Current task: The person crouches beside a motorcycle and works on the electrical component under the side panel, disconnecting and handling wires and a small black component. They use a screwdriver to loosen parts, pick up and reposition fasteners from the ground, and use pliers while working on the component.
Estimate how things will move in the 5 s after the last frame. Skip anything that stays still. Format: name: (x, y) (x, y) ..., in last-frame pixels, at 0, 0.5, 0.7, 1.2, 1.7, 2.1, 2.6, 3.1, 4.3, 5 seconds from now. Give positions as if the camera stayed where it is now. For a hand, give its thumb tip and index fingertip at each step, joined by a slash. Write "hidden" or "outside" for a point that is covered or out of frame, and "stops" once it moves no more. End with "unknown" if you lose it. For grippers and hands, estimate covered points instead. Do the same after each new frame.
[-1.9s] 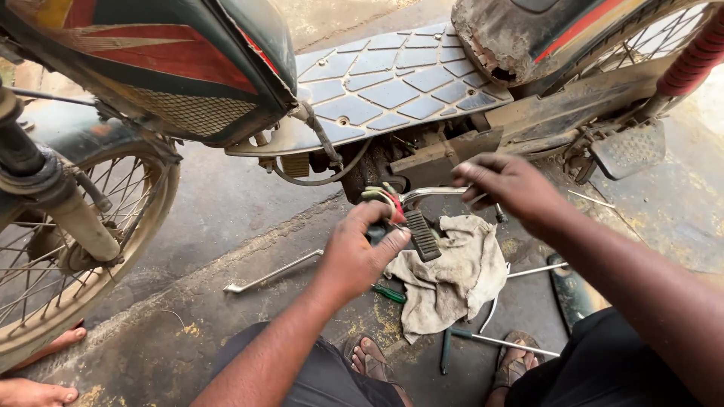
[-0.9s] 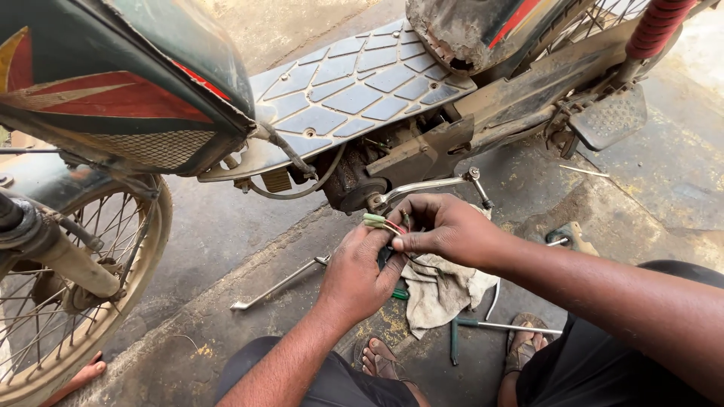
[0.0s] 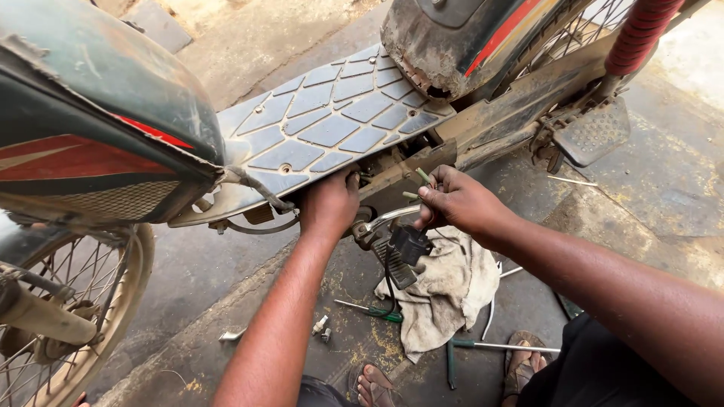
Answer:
black ignition coil with wires: (409, 244) (386, 220) (385, 223) (384, 220) (385, 224) (384, 229) stops
left hand: (358, 178)/(355, 168) (352, 177)/(348, 170) (356, 176)/(349, 164) (358, 180)/(355, 171) (360, 180)/(357, 171) (360, 184)/(357, 177) (350, 184)/(337, 183) (360, 181)/(342, 183) (356, 176)/(360, 177) (362, 181)/(361, 179)
right hand: (422, 188)/(428, 194) (392, 168)/(389, 171) (385, 171)/(384, 173) (377, 176)/(381, 176) (378, 176)/(378, 171) (378, 179)/(377, 179) (393, 182)/(389, 182) (386, 200)/(381, 189) (380, 195)/(380, 201) (377, 191)/(383, 198)

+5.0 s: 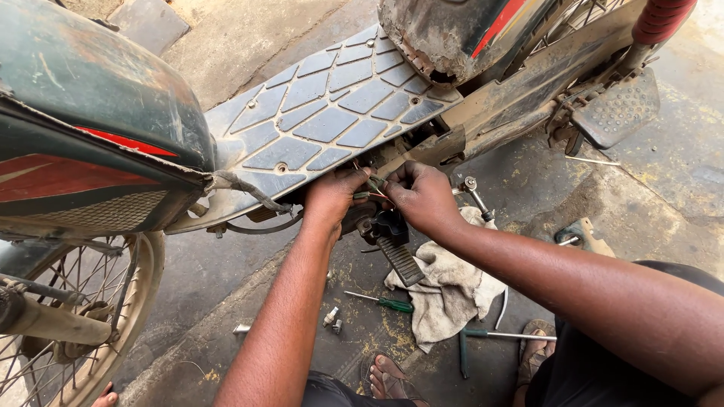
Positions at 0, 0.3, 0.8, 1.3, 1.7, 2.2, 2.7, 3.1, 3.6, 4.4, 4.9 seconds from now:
black ignition coil with wires: (390, 225) (390, 226) (392, 227) (391, 228) (389, 227) (375, 233) (382, 231) (389, 228) (399, 223) (393, 224) (392, 225)
left hand: (367, 171)/(366, 169) (366, 171)/(364, 169) (365, 170)/(370, 174) (369, 173)/(371, 182) (368, 174)/(370, 182) (343, 168)/(350, 173) (356, 159)/(336, 155) (357, 145)/(344, 137) (348, 140)/(352, 140) (350, 148)/(351, 149) (350, 147)/(351, 150)
right hand: (384, 183)/(391, 189) (385, 184)/(393, 188) (381, 185)/(391, 190) (383, 181)/(387, 182) (381, 183)/(389, 184) (364, 232)/(356, 205) (377, 204)/(383, 196) (399, 177)/(398, 177) (391, 158)/(392, 168) (382, 161)/(386, 169) (379, 158)/(384, 162)

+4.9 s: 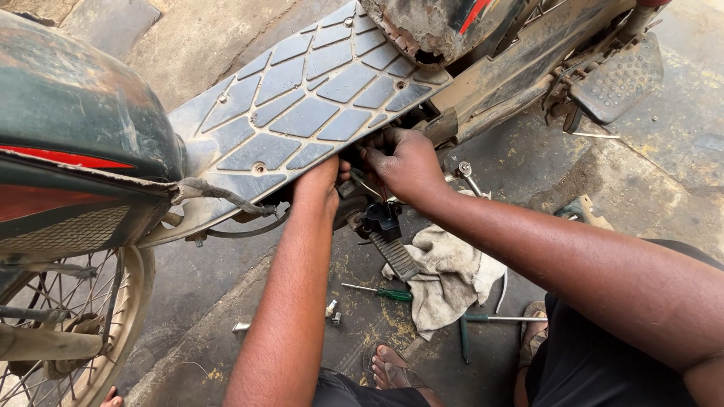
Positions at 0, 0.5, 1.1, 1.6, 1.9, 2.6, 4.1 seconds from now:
left hand: (334, 139)/(336, 142) (337, 145)/(339, 145) (335, 143)/(347, 148) (349, 145)/(351, 148) (348, 148)/(353, 149) (334, 142)/(344, 145) (394, 240)/(359, 209)
right hand: (363, 152)/(369, 155) (364, 152)/(370, 147) (363, 151)/(363, 143) (368, 152)/(370, 149) (363, 156)/(363, 145) (367, 159)/(371, 163) (412, 219)/(408, 214)

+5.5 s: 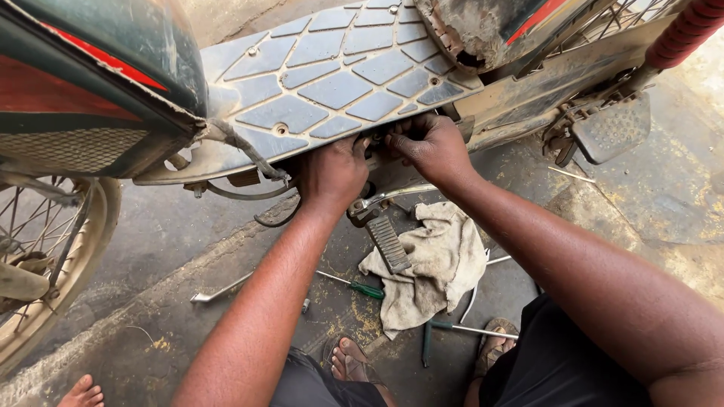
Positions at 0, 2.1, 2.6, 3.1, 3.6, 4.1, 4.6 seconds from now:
dirty off-white rag: (432, 265) (464, 287) (482, 309) (453, 334) stops
right hand: (389, 138)/(395, 143) (470, 255)/(469, 230) (458, 313)/(469, 302) (473, 253)/(474, 242) (461, 248)/(466, 241) (431, 267)/(423, 264) (374, 147)/(375, 140)

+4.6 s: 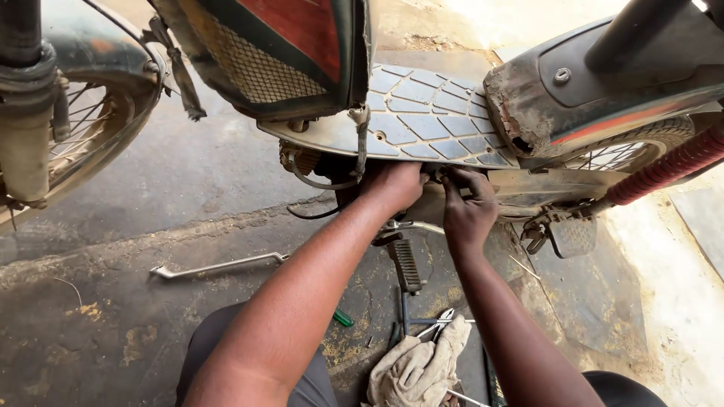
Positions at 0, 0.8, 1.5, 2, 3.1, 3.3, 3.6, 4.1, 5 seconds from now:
left hand: (428, 179)/(424, 156) (414, 176)/(425, 158) (411, 170)/(420, 152) (412, 171)/(420, 157) (420, 175)/(419, 161) (424, 174)/(421, 158) (419, 178)/(421, 158) (425, 176)/(423, 156) (428, 175)/(421, 161)

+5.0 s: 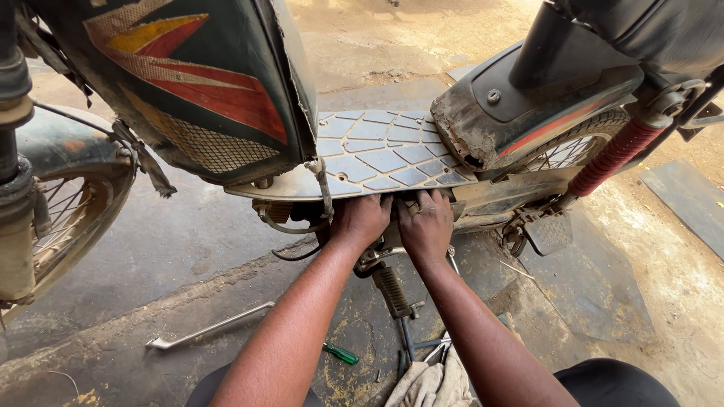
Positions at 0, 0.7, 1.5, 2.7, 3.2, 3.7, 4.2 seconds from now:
left hand: (392, 198)/(383, 185) (391, 195)/(383, 180) (397, 202)/(385, 189) (408, 203)/(397, 188) (405, 207)/(395, 192) stops
right hand: (400, 202)/(412, 196) (404, 200)/(407, 194) (402, 208)/(416, 209) (412, 210)/(428, 209) (411, 213)/(428, 212) (412, 212)/(426, 210) (411, 210)/(426, 206)

